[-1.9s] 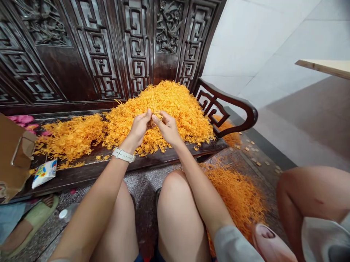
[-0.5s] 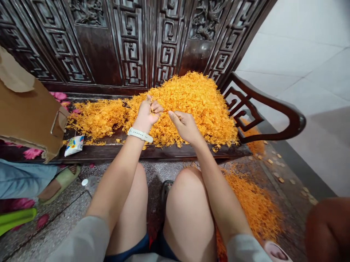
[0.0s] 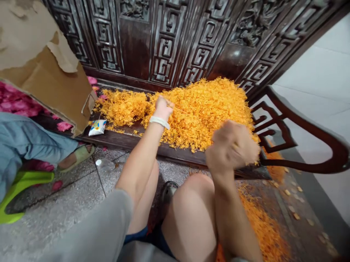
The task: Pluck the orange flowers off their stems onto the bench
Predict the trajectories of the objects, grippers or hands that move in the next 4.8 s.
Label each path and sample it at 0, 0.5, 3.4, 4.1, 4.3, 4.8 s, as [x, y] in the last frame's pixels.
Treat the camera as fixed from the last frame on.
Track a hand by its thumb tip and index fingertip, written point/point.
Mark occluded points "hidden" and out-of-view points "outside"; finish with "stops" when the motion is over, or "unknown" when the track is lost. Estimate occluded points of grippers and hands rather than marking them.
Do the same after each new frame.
orange flower stem: [170, 106] [164, 94] hidden hidden hidden hidden
tangled bunch of orange flower sprigs: [124, 107] [124, 107] [124, 107] [124, 107] [124, 107] [119, 100]
left hand: [167, 93]/[166, 96] [163, 90]/[162, 92] outside [192, 140]/[193, 137] [145, 126]/[145, 126] [130, 114]/[127, 112]

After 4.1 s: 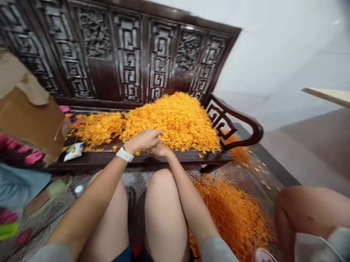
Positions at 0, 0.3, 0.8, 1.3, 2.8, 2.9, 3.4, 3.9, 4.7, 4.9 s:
tangled bunch of orange flower sprigs: [98, 127] [98, 127] [94, 121] [91, 119] [103, 121] [100, 122] [103, 122] [101, 121] [105, 121] [106, 121]
left hand: [160, 139]/[161, 138] [121, 139]/[121, 140] [105, 133]/[102, 131] [104, 130]/[110, 129] [118, 127]/[104, 114] [125, 123]/[115, 109] [131, 120]/[130, 117] [132, 124]/[126, 115] [118, 122]/[118, 113] [118, 123]/[116, 113]
right hand: [145, 146]/[146, 148] [121, 155]/[127, 157] [126, 137]/[130, 138] [112, 123]/[111, 128] [169, 121]/[171, 114] [167, 124]/[172, 115] [162, 120]/[169, 113] [131, 116]/[133, 120] [137, 121]/[135, 122] [146, 120]/[142, 121]

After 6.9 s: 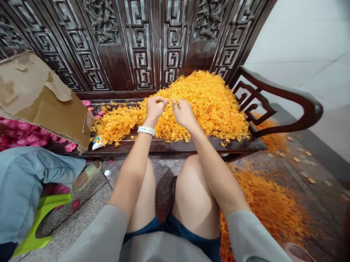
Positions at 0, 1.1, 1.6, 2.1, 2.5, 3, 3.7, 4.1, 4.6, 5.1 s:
orange flower sprig: [168, 102] [169, 104] [160, 109] [170, 104] [173, 103] [170, 104] [155, 101] [154, 99] [149, 89] [164, 98]
left hand: [166, 99]/[166, 103] [169, 100]/[169, 100] [161, 99]/[157, 100] [173, 103]/[171, 101] [177, 103]/[173, 106] [179, 101]/[174, 107] [158, 88]/[154, 98] [159, 93]/[157, 101] [145, 79]/[151, 87] unknown
right hand: [172, 100]/[175, 107] [168, 107]/[170, 115] [170, 93]/[164, 98] [170, 98]/[172, 107] [176, 94]/[178, 106] [174, 92]/[175, 106] [179, 96]/[182, 98] [161, 101]/[170, 115] [165, 112]/[169, 103] [171, 96]/[172, 100]

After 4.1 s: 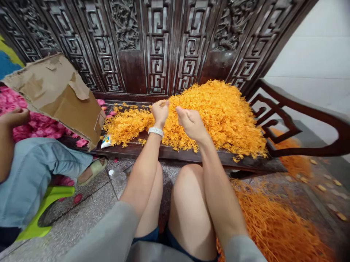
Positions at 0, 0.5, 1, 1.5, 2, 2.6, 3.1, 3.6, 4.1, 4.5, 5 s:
orange flower sprig: [166, 106] [164, 96] [178, 105] [174, 102] [174, 103] [184, 106] [182, 109] [182, 110] [184, 111] [190, 114] [188, 115]
left hand: [172, 100]/[170, 107] [160, 86]/[166, 93] unknown
right hand: [175, 109]/[182, 124] [176, 119]/[181, 111] [185, 105]/[184, 108] [194, 106]/[192, 107] [190, 108]/[194, 107] [192, 103]/[189, 107] [185, 105]/[190, 103] [191, 104]/[190, 107] [192, 104]/[189, 113] [198, 104]/[192, 113] [196, 104]/[191, 117]

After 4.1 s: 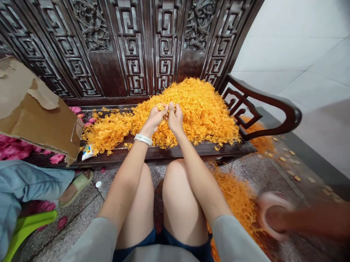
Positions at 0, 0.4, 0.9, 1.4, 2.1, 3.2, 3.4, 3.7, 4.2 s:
orange flower sprig: [165, 109] [171, 111] [169, 112] [166, 114] [148, 101] [161, 105] [163, 104] [162, 104] [170, 110]
left hand: [174, 104]/[168, 111] [174, 103]/[172, 109] [175, 104]/[169, 112] [167, 102]/[165, 109] [147, 92]/[155, 97] [174, 108]/[171, 109] [173, 108]/[175, 107] [173, 106]/[175, 103] [172, 104]/[179, 98]
right hand: [171, 102]/[170, 110] [177, 101]/[173, 111] [175, 102]/[172, 114] [178, 96]/[175, 113] [174, 106]/[172, 116] [175, 101]/[167, 109] [170, 105]/[167, 111] [171, 103]/[168, 110] [175, 99]/[172, 112]

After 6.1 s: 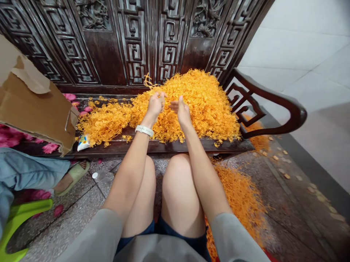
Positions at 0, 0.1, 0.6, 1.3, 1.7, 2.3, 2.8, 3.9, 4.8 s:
orange flower sprig: hidden hidden [161, 98] [136, 88] [138, 79] [169, 102] [178, 109] [155, 95] [122, 85]
right hand: [178, 95]/[173, 106] [178, 95]/[171, 107] [174, 102]/[175, 103] [163, 112]/[162, 108] [163, 146]/[155, 137] [175, 103]/[179, 99] [183, 111]/[188, 110] [178, 100]/[168, 108] [164, 108]/[163, 107]

